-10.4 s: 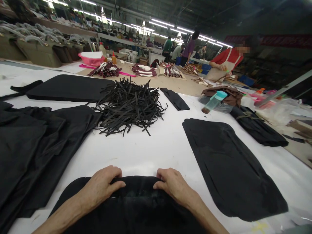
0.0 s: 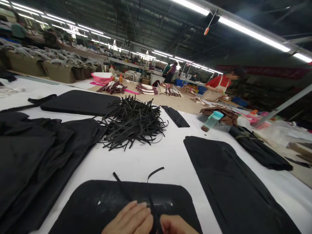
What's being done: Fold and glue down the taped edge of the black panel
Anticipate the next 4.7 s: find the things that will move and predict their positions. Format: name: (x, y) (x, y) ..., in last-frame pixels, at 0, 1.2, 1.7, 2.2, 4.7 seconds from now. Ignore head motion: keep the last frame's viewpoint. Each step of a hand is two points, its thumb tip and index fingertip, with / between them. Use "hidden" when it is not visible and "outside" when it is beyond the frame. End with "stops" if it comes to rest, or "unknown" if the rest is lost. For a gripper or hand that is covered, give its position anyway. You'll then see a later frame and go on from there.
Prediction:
thin black tape strip: hidden (128, 232) (134, 210) (136, 208) (139, 209)
thin black tape strip: hidden outside (67, 221) (72, 217) hidden

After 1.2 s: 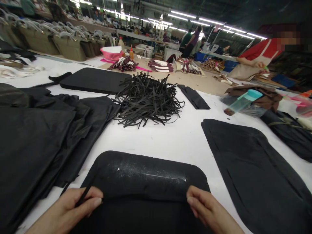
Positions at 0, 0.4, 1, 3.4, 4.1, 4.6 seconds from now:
thin black tape strip: (145, 198) (150, 181) (152, 179) (154, 180) (151, 179) (151, 178)
thin black tape strip: (80, 200) (93, 180) (97, 177) hidden (105, 196) (105, 196)
left hand: (104, 193)/(97, 207) (115, 171)/(110, 178) (114, 171)/(112, 176) (108, 194)/(125, 178) (140, 198)/(160, 191) (139, 197)/(161, 192)
right hand: (187, 197)/(195, 211) (182, 182)/(190, 194) (183, 181)/(190, 193) (189, 184)/(191, 187) (187, 188)/(180, 185) (158, 192)/(157, 179)

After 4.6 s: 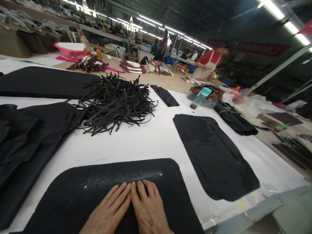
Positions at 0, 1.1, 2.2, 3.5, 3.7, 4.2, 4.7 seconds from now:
thin black tape strip: (64, 227) (64, 227) (124, 195) (126, 175) (126, 175) (131, 174) (135, 174)
left hand: (113, 210)/(136, 195) (48, 230)/(84, 201) (76, 212)/(70, 226) (79, 181)/(78, 187) (79, 180)/(78, 187) (77, 193)/(97, 184) (80, 198)/(109, 178)

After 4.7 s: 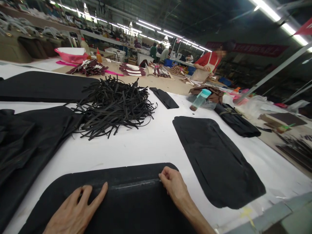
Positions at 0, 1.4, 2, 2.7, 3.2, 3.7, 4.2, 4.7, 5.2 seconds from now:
black panel with slit: (131, 205) (131, 205) (131, 205) (131, 205) (131, 205) (118, 210) (115, 217) (112, 215) (120, 214)
thin black tape strip: (133, 180) (121, 185) (121, 185) (121, 185) (121, 185) hidden hidden hidden hidden
left hand: (74, 208)/(106, 185) (89, 204)/(115, 185) (91, 203)/(117, 184) (36, 225)/(75, 197) (41, 231)/(73, 201) (113, 227)/(130, 210) (118, 211)/(134, 198) (142, 198)/(146, 197) (110, 203)/(116, 206)
right hand: (162, 175)/(165, 181) (133, 192)/(122, 184) (147, 190)/(136, 180) (166, 186)/(155, 177) (160, 179)/(154, 182) (128, 177)/(129, 175) (135, 167)/(134, 175) (145, 164)/(138, 156) (156, 187)/(151, 193)

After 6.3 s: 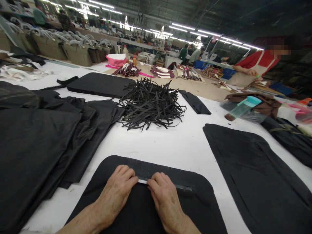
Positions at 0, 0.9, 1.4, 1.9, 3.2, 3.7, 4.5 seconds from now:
left hand: (134, 181)/(138, 187) (130, 192)/(142, 189) (119, 187)/(130, 185) (107, 184)/(123, 178) (107, 184)/(122, 176) (118, 193)/(133, 186) (108, 190)/(124, 183)
right hand: (151, 184)/(147, 188) (147, 193)/(142, 186) (148, 192)/(141, 184) (145, 194)/(134, 182) (144, 192)/(133, 180) (144, 191)/(138, 181) (148, 192)/(140, 182)

